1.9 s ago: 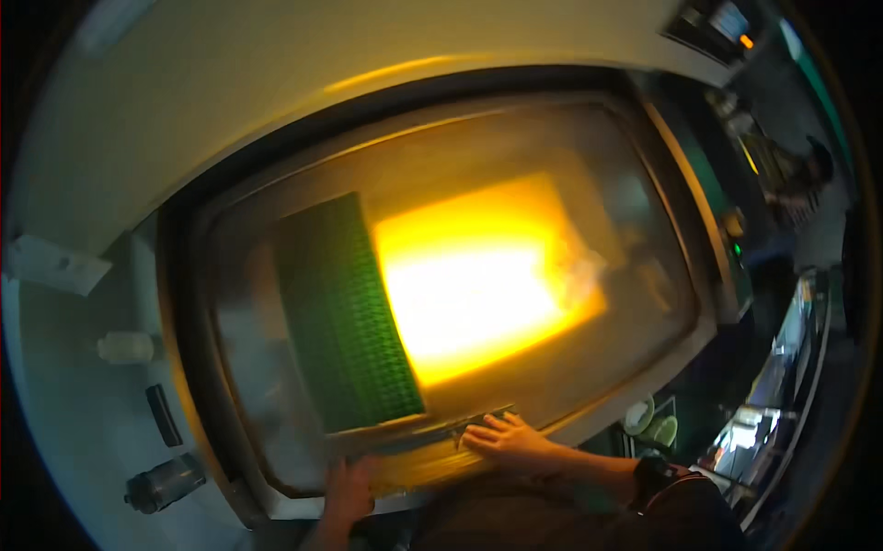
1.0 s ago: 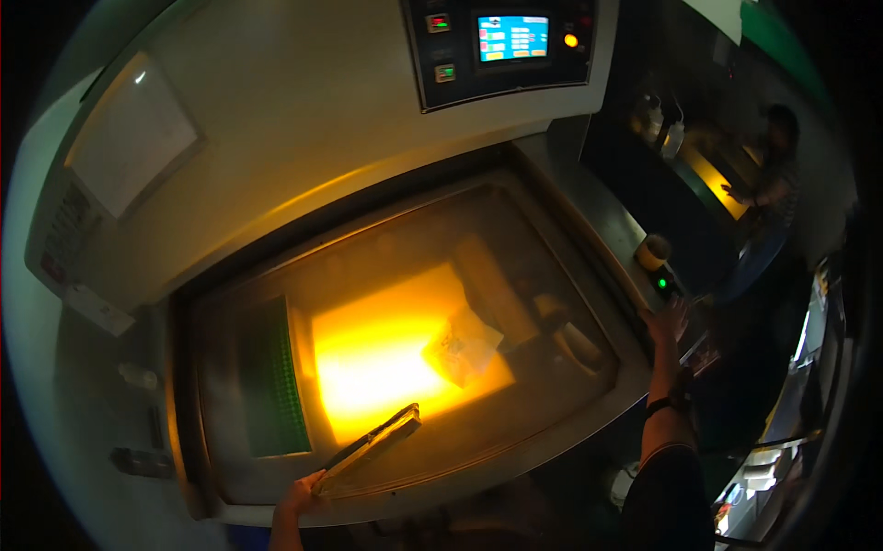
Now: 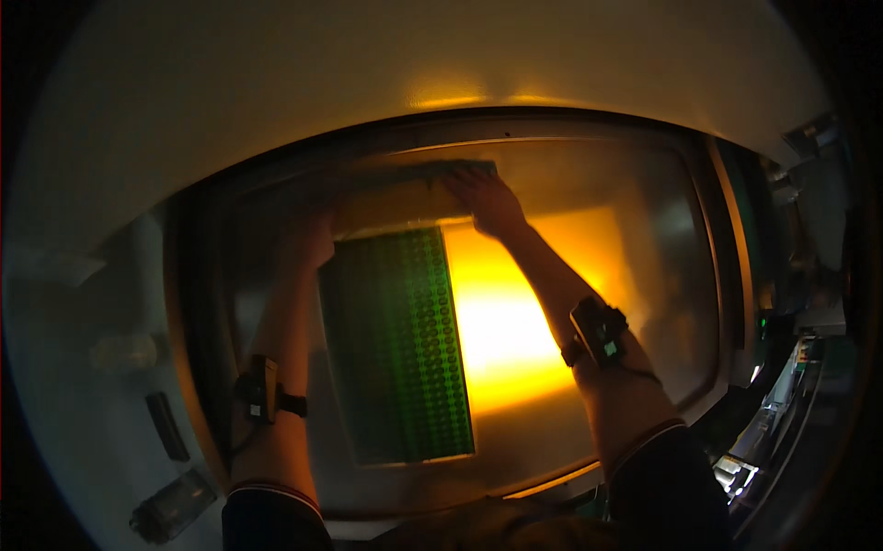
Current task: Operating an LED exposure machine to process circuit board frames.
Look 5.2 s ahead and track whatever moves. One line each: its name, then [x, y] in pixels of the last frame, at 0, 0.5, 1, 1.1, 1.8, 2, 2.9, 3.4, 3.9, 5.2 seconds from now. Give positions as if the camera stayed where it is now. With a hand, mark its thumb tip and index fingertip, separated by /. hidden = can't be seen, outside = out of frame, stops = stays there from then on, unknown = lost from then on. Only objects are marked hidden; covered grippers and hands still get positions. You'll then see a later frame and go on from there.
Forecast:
yellow squeegee: [400, 198] [428, 386] [465, 488] [492, 495] [487, 431] [502, 465] stops
green circuit board: hidden hidden hidden hidden hidden [387, 404] [387, 404] [387, 404] [370, 400] outside
left hand: [317, 233]/[327, 206] [360, 406]/[364, 376] [373, 462]/[398, 438] [396, 478]/[418, 453] [445, 436]/[438, 410] [470, 405]/[493, 396] outside [488, 541]/[479, 487] [368, 488]/[333, 459] outside
right hand: [472, 204]/[444, 177] [498, 379]/[476, 359] [528, 446]/[511, 437] [547, 463]/[549, 448] [550, 541]/[544, 543] [578, 527]/[572, 529] [586, 486]/[587, 482] [511, 485]/[511, 460] [461, 413]/[500, 391] outside

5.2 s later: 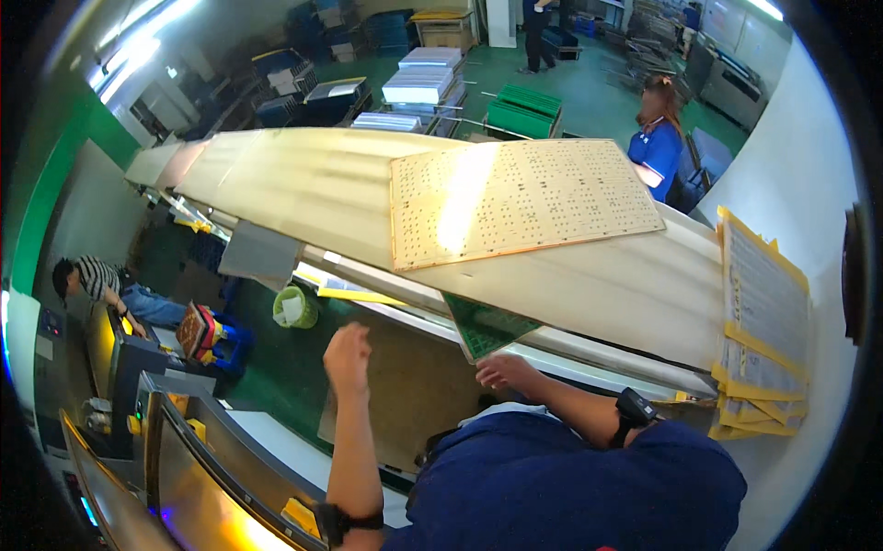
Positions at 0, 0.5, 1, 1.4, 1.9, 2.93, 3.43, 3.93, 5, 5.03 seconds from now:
beige drilled board: [517, 201] [511, 240] [415, 319] [288, 541] outside outside stops
exposure frame lid with black handle: [110, 503] [110, 503] [110, 503] [110, 503] [110, 503] outside [295, 543] stops
left hand: [351, 327]/[360, 332] [436, 344]/[420, 327] [335, 416]/[336, 401] outside outside outside outside outside [326, 512]/[347, 543] [326, 512]/[347, 543]
right hand: [492, 353]/[481, 366] [508, 396]/[503, 390] [467, 418]/[461, 414] [416, 434]/[412, 433] outside [239, 523]/[229, 522] [315, 466]/[311, 464] [176, 507]/[180, 513] [107, 515]/[101, 516] [106, 514]/[98, 515]

